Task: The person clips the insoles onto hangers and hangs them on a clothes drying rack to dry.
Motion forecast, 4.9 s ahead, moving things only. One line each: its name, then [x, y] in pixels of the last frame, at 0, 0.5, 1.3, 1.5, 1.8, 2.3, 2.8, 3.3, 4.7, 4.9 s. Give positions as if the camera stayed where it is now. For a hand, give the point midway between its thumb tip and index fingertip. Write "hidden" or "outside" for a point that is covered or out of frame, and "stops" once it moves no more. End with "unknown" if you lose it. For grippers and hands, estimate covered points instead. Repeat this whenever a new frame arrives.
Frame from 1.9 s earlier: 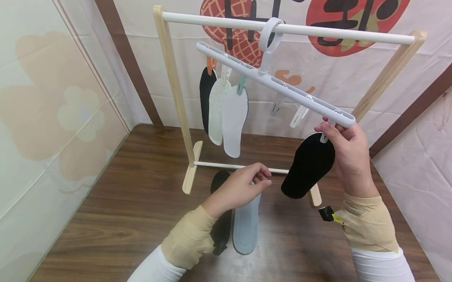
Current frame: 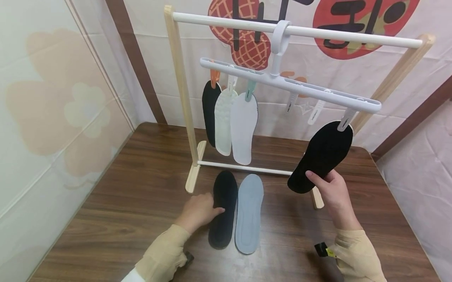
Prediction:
black insole: [322, 155] [324, 153] [318, 153] [311, 154] stops
black insole: [223, 209] [224, 209] [221, 209] [222, 208] [221, 209] [229, 213] [235, 212] [240, 209] [256, 198] [257, 196]
left hand: [208, 208] [210, 207] [210, 205] [210, 205] [210, 205] [219, 208] [224, 207] [230, 205] [243, 195] [245, 194]
right hand: [296, 168] [292, 177] [283, 191] [277, 193] [269, 193] [268, 187] [269, 179] [272, 172] [298, 143] [300, 139]

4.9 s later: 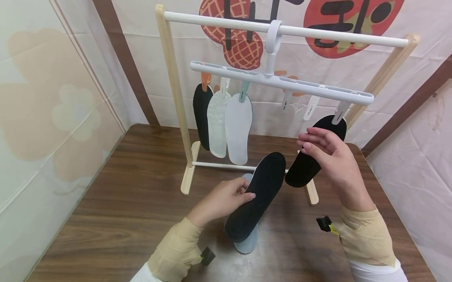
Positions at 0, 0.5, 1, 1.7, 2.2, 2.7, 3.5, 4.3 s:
black insole: [256, 196] [260, 192] [262, 190] [262, 190] [263, 187] [266, 181] [268, 177] [270, 175]
left hand: [242, 194] [246, 190] [249, 188] [248, 188] [249, 186] [251, 180] [252, 178] [253, 176]
right hand: [295, 138] [300, 125] [302, 112] [301, 95] [297, 92] [295, 97] stops

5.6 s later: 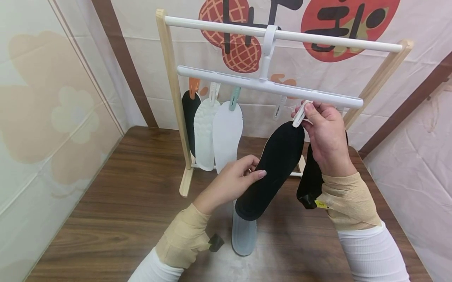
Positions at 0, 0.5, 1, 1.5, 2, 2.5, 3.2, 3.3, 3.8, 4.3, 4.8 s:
black insole: [272, 170] [275, 169] [277, 167] [277, 167] [276, 167] [276, 164] [276, 158] [276, 157] [280, 152] [287, 149] [289, 149]
light blue-gray insole: [244, 231] [244, 231] [244, 231] [244, 231] [244, 231] [244, 231] [244, 231] [244, 231] [244, 231] [244, 231] [254, 220]
left hand: [254, 172] [257, 171] [258, 169] [259, 170] [257, 170] [256, 173] [247, 179] [245, 180] [231, 188] [226, 199] [225, 209]
right hand: [295, 101] [294, 103] [294, 103] [293, 104] [284, 112] [280, 125] [274, 147] [273, 149] [272, 158] [271, 166] [272, 167]

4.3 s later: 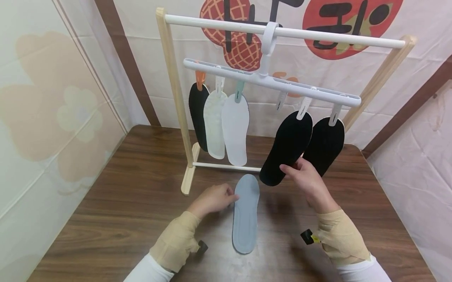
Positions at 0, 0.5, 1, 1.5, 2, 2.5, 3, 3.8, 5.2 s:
light blue-gray insole: [245, 214] [245, 213] [246, 214] [246, 214] [247, 213] [244, 210] [242, 209] [242, 204] [245, 188]
left hand: [226, 197] [225, 207] [229, 207] [229, 206] [231, 207] [230, 201] [229, 197] [230, 193] [231, 178]
right hand: [272, 165] [272, 166] [270, 172] [268, 180] [264, 186] [263, 181] [265, 172] [265, 162] [264, 150]

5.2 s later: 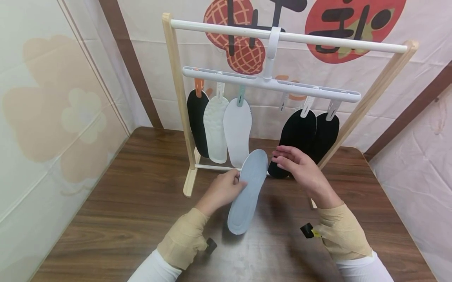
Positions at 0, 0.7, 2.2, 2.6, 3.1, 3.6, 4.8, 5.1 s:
light blue-gray insole: [249, 191] [250, 183] [255, 169] [256, 167] [257, 163] [258, 162] stops
left hand: [235, 181] [235, 174] [239, 160] [240, 158] [241, 155] stops
right hand: [268, 153] [272, 140] [275, 116] [274, 109] [272, 99] [271, 91] stops

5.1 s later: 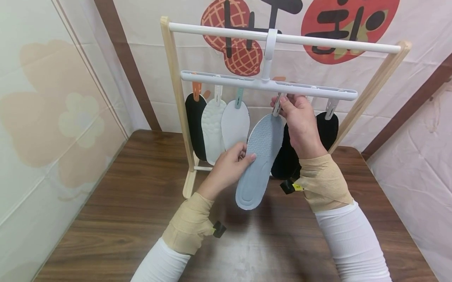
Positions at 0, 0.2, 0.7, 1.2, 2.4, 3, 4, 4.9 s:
light blue-gray insole: [260, 161] [260, 161] [259, 160] [258, 159] [261, 154] [262, 153] [264, 150] [264, 149]
right hand: [271, 92] [272, 92] [272, 91] [272, 91] [270, 92] [271, 94] [266, 108] [266, 134]

